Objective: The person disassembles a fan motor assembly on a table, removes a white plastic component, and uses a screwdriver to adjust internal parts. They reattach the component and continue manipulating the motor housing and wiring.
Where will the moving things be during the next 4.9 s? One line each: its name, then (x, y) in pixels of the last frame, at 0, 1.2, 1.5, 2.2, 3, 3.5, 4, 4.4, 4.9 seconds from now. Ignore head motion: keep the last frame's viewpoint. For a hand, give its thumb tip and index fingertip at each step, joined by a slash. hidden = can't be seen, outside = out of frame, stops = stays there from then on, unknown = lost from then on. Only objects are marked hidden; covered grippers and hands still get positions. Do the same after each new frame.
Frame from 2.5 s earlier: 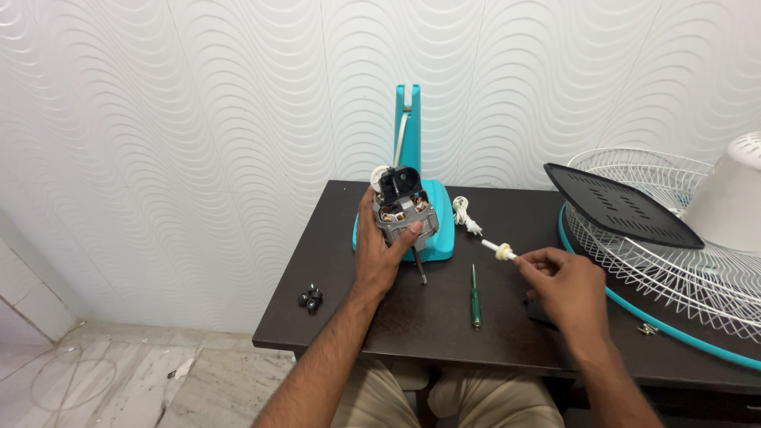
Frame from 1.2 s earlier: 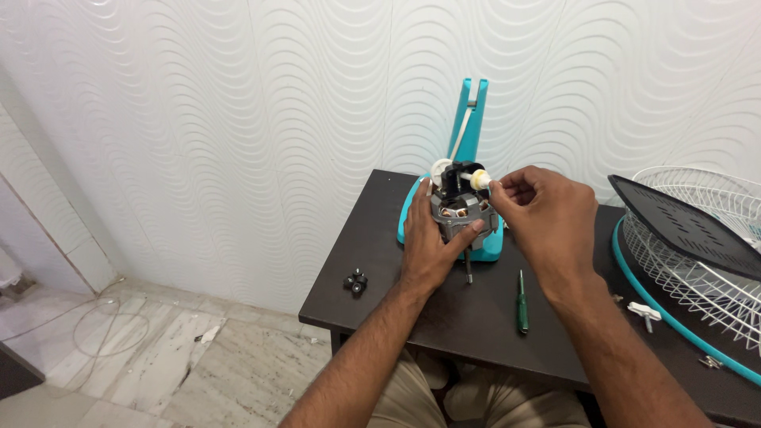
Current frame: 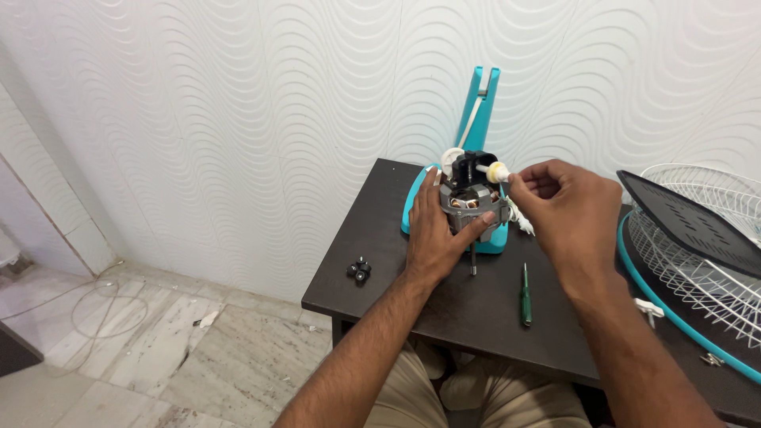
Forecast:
right hand: (513, 179)/(523, 175) (509, 176)/(520, 174) (501, 180)/(511, 176) (492, 177)/(503, 176) (491, 166)/(505, 184) (520, 152)/(524, 163) (474, 262)/(481, 253) (468, 262)/(470, 265) (468, 260)/(463, 263)

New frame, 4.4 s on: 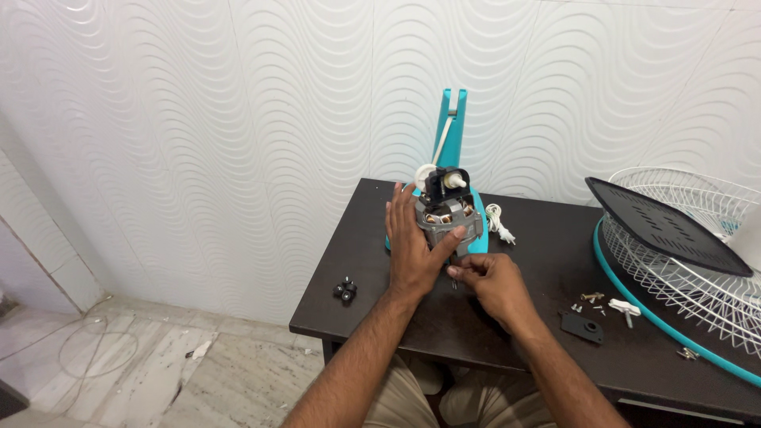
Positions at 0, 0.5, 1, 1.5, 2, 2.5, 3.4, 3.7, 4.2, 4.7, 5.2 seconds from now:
right hand: (450, 271)/(453, 273) (449, 269)/(445, 271) (442, 276)/(459, 274) (449, 272)/(461, 276) (449, 274)/(460, 269) (452, 276)/(445, 277) (448, 278)/(462, 270) (450, 280)/(465, 265) (494, 297)/(498, 288) (535, 284)/(533, 278) (593, 304)/(595, 291)

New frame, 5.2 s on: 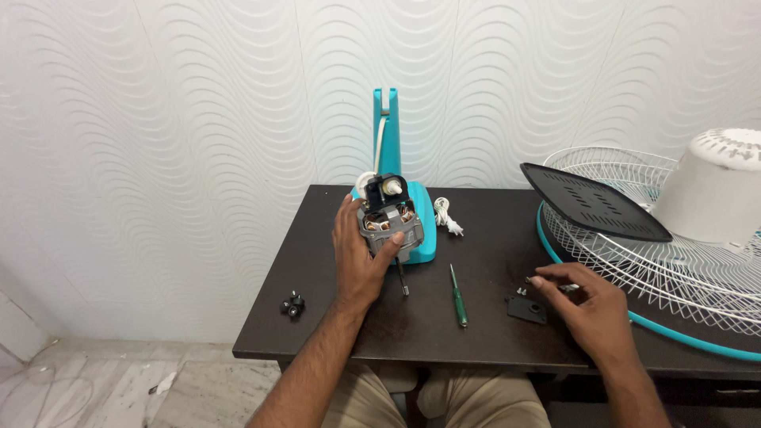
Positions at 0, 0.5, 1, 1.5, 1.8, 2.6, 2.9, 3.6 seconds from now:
black gearbox cover plate: (526, 309) (526, 309) (525, 309) (526, 299) (503, 280) (361, 197) stops
right hand: (536, 283)/(537, 270) (524, 289)/(535, 287) (527, 325)/(532, 308) (529, 318)/(534, 294) (515, 301)/(517, 271) (401, 216)/(393, 182) (398, 212)/(389, 180) (400, 215)/(387, 175)

